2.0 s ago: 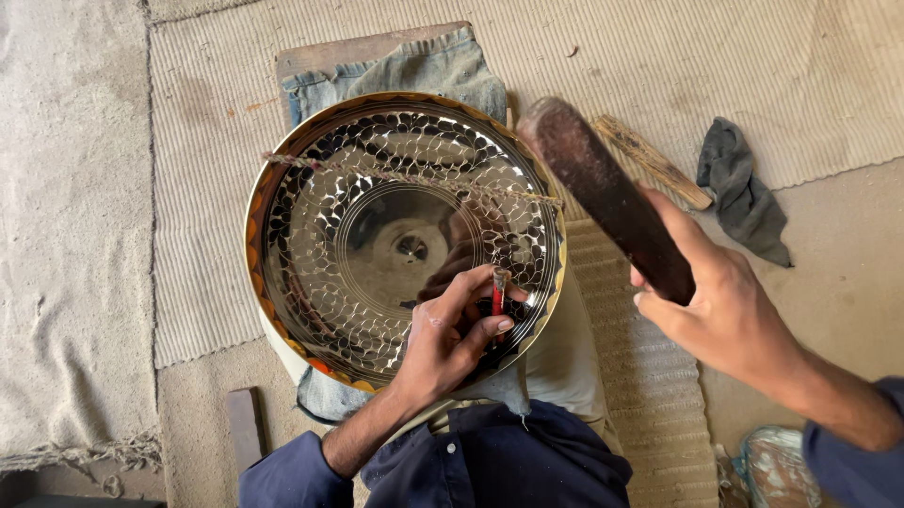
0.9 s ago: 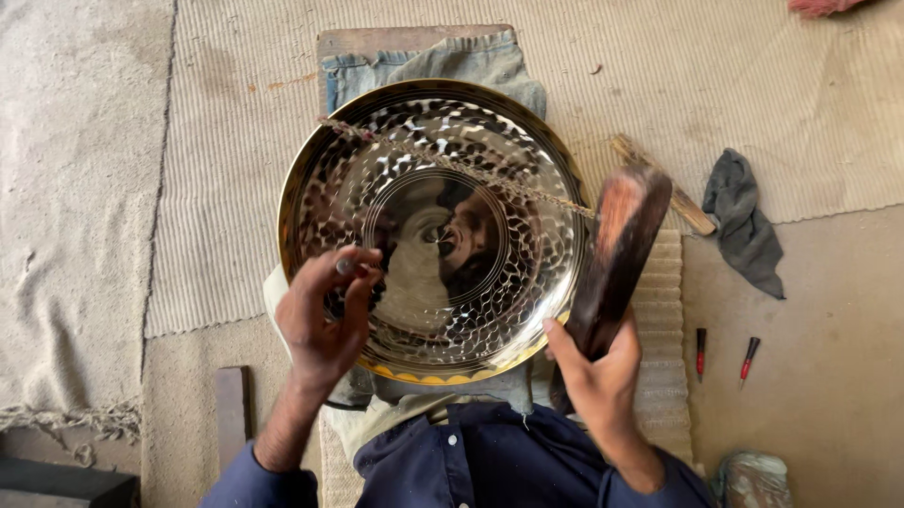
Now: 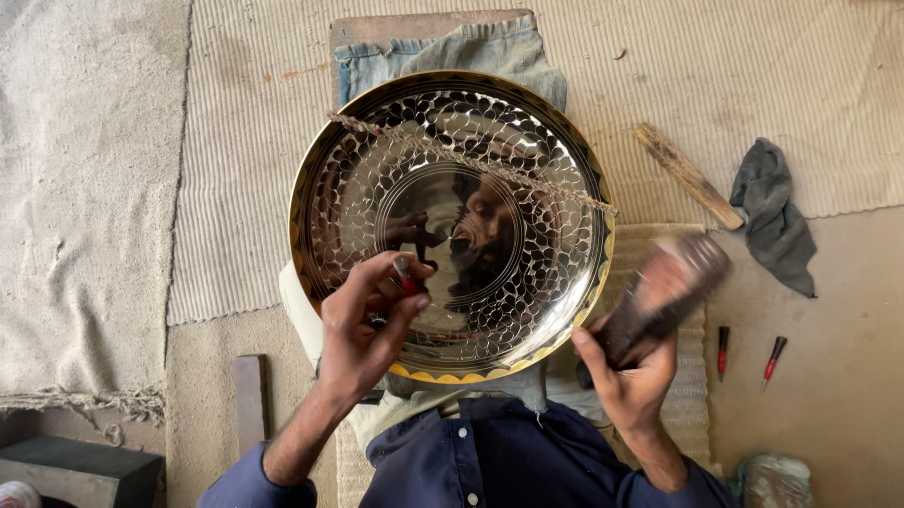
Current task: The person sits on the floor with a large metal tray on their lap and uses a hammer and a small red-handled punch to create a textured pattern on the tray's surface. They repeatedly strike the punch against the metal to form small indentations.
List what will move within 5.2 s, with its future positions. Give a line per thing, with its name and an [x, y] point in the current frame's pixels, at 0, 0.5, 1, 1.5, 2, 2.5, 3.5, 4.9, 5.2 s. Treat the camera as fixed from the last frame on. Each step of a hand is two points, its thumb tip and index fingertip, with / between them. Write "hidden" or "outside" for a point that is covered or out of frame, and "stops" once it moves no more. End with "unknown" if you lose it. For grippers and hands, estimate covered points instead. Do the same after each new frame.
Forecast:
dark wooden mallet stick: [653, 308] [660, 310] [627, 298] [600, 312] [582, 322] [567, 335] [579, 319] [583, 312] [609, 292]
small red-handled punch: [408, 279] [445, 297] [442, 302] [465, 315] [468, 312] stops
left hand: [421, 297]/[413, 260] [449, 322]/[445, 272] [453, 326]/[443, 276] [464, 341]/[476, 284] [465, 338]/[477, 281] [466, 342]/[478, 283] [466, 334]/[471, 286] stops
right hand: [583, 336]/[603, 327] [606, 360]/[632, 341] [604, 358]/[636, 292] [598, 385]/[627, 291] [590, 376]/[601, 284] [580, 392]/[578, 308] [590, 376]/[598, 294] [598, 373]/[594, 274] [618, 353]/[626, 262]

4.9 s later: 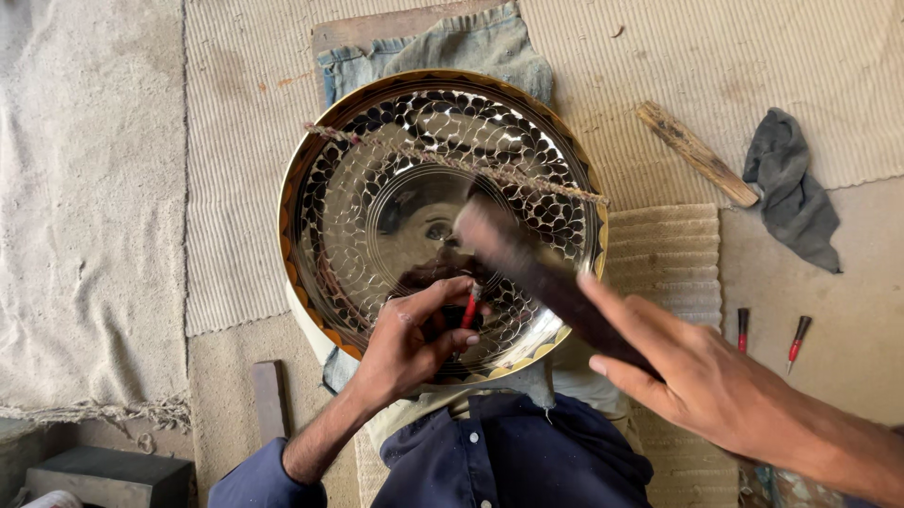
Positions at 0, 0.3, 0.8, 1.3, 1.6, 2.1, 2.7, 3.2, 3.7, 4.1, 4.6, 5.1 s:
dark wooden mallet stick: [579, 310] [607, 288] [587, 300] [578, 317] [591, 286] [582, 292] [580, 308] [572, 324] [596, 286] [581, 317] [617, 330] [622, 313]
small red-handled punch: [469, 309] [463, 309] [466, 311] [465, 313] [469, 310] [467, 310] [469, 310] [468, 315] [468, 310] [465, 310] [485, 311] [492, 315]
left hand: [471, 340]/[474, 284] [468, 335]/[468, 283] [470, 340]/[473, 284] [468, 341]/[473, 287] [470, 341]/[473, 285] [471, 339]/[474, 285] [470, 335]/[474, 281] [467, 341]/[472, 285] [465, 338]/[472, 286] [466, 337]/[475, 290] [486, 341]/[493, 292] [492, 344]/[503, 293]
right hand: [597, 374]/[589, 271] [618, 352]/[625, 256] [618, 364]/[602, 262] [619, 376]/[589, 270] [617, 359]/[617, 247] [620, 357]/[599, 250] [615, 374]/[588, 270] [624, 374]/[581, 286] [621, 340]/[622, 245] [618, 363]/[593, 287] [608, 373]/[644, 308] [638, 360]/[648, 291]

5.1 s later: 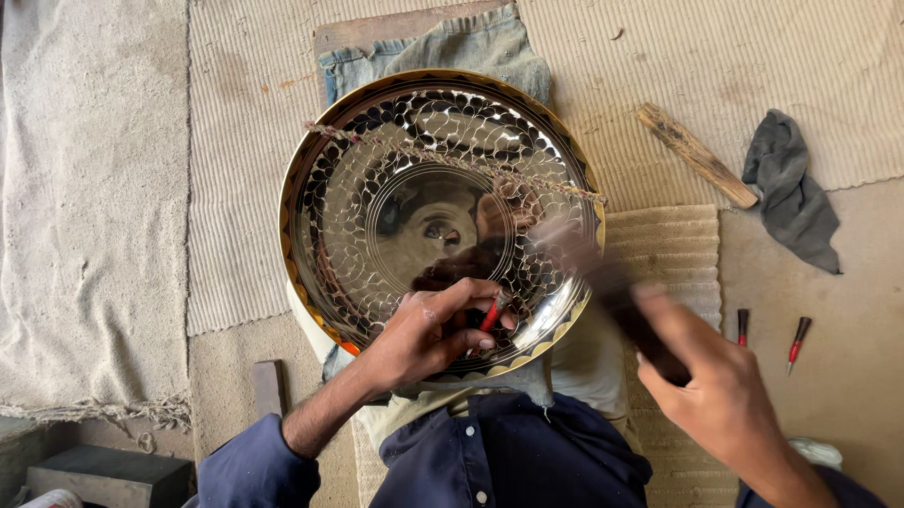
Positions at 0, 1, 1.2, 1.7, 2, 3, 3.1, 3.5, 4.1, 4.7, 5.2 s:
dark wooden mallet stick: [624, 313] [609, 322] [595, 329] [622, 309] [660, 286] [635, 305] [611, 317] [619, 334] [612, 331] [655, 327] [616, 284]
small red-handled punch: [493, 315] [493, 317] [492, 320] [491, 319] [492, 317] [494, 318] [494, 318] [496, 321] [493, 322] [435, 291] [447, 300]
left hand: [493, 343]/[504, 292] [492, 344]/[505, 295] [493, 346]/[502, 306] [490, 343]/[504, 298] [489, 344]/[503, 295] [492, 343]/[507, 294] [492, 340]/[511, 294] [494, 344]/[508, 298] [493, 344]/[507, 308] [450, 313]/[428, 268] [457, 317]/[446, 276]
right hand: [640, 360]/[650, 291] [623, 367]/[633, 289] [623, 364]/[610, 294] [630, 362]/[638, 285] [631, 350]/[653, 294] [639, 350]/[654, 286] [633, 362]/[640, 282] [645, 358]/[609, 282] [646, 362]/[624, 288] [589, 355]/[616, 342] [609, 333]/[653, 259]

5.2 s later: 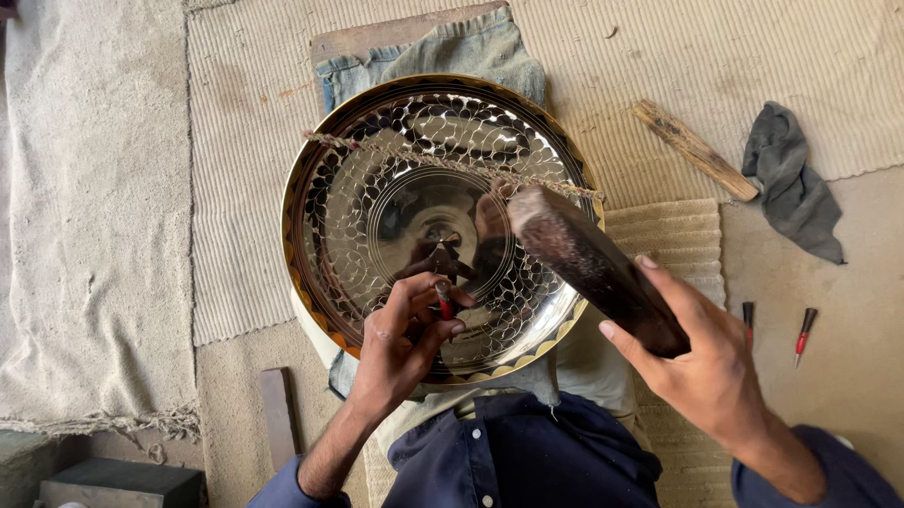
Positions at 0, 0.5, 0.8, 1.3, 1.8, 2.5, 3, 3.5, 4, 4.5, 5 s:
dark wooden mallet stick: [612, 282] [577, 280] [572, 274] [575, 275] [588, 267] [602, 310] [583, 288] [599, 256] [600, 309] [605, 313] [588, 303]
small red-handled punch: [445, 303] [447, 302] [449, 301] [450, 302] [451, 302] [452, 309] [455, 304] [458, 303] stops
left hand: [456, 320]/[443, 280] [458, 320]/[446, 280] [460, 321]/[449, 279] [460, 321]/[453, 278] [459, 321]/[453, 279] [459, 324]/[458, 279] [459, 324]/[462, 279] [462, 325]/[462, 282] [463, 327]/[463, 286] stops
right hand: [606, 331]/[647, 256] [611, 321]/[565, 249] [614, 312]/[578, 233] [616, 318]/[581, 239] [616, 316]/[605, 222] [639, 319]/[569, 270] [611, 326]/[595, 238] [621, 315]/[624, 218] [627, 323]/[586, 275] [633, 331]/[574, 264] [614, 329]/[592, 263]

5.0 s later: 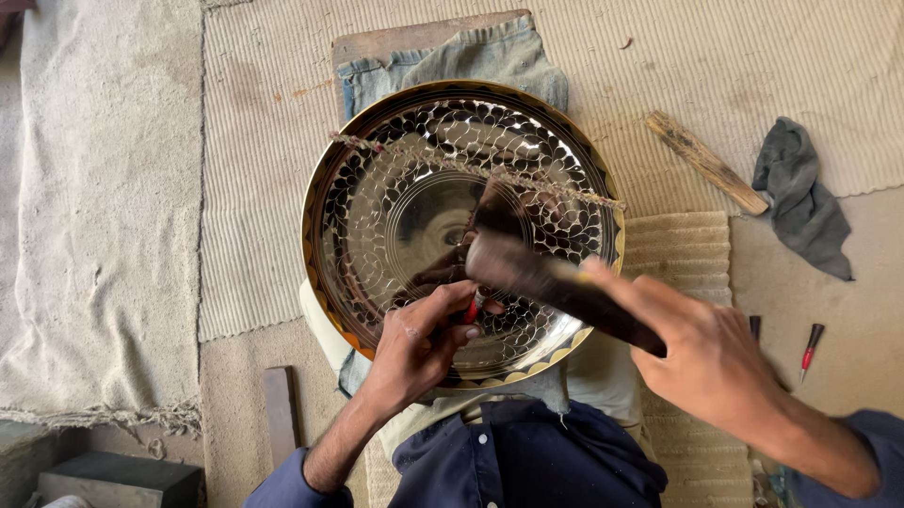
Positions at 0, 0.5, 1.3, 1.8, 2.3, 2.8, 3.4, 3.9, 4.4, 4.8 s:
dark wooden mallet stick: [596, 308] [593, 303] [654, 334] [791, 329] [572, 288] [590, 288] [600, 298] [608, 315] [614, 294] [622, 254]
small red-handled punch: [473, 309] [470, 310] [468, 281] [486, 303] [488, 299] [489, 300] [488, 303] [487, 309] [458, 285] [460, 290]
left hand: [473, 330]/[478, 292] [472, 328]/[479, 292] [475, 309]/[466, 262] [484, 323]/[499, 284] [484, 318]/[498, 275] [481, 315]/[503, 278] [476, 317]/[501, 285] [483, 326]/[499, 291] [468, 307]/[458, 261] [467, 307]/[464, 264]
right hand: [622, 333]/[602, 268] [626, 334]/[595, 262] [594, 345]/[604, 352] [673, 351]/[746, 322] [615, 324]/[602, 269] [632, 324]/[620, 254] [635, 335]/[632, 260] [650, 344]/[633, 278] [634, 328]/[651, 260] [638, 305]/[685, 226]

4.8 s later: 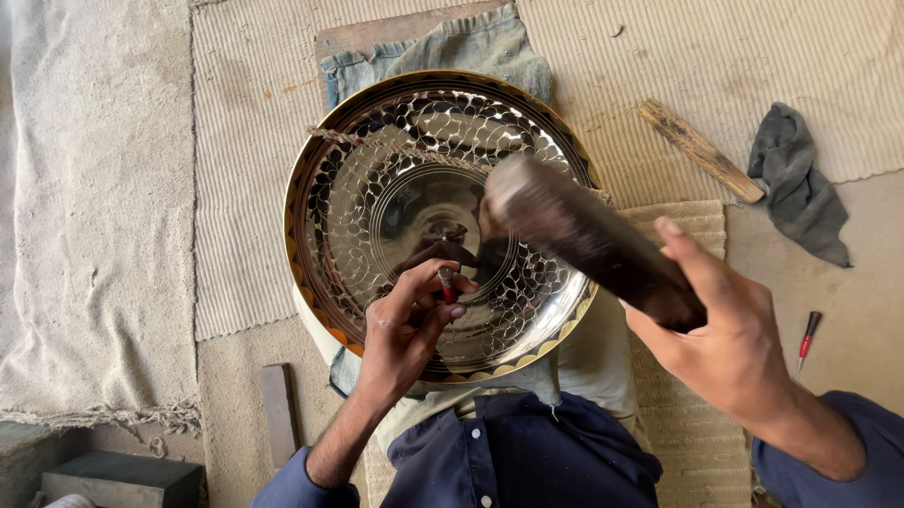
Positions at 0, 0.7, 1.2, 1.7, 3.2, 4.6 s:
dark wooden mallet stick: [610, 251] [601, 282] [609, 282] [570, 266] [570, 276] [623, 328]
small red-handled punch: [449, 289] [452, 296] [450, 298] [456, 293] [459, 295] [499, 315]
left hand: [457, 306]/[453, 263] [463, 310]/[455, 277] [459, 309]/[456, 272] [463, 312]/[460, 274] [465, 314]/[464, 280] [495, 339]/[516, 292]
right hand: [628, 302]/[671, 221] [635, 293]/[564, 250] [643, 280]/[563, 254] [625, 297]/[575, 230] [620, 301]/[568, 231] [627, 360]/[647, 325]

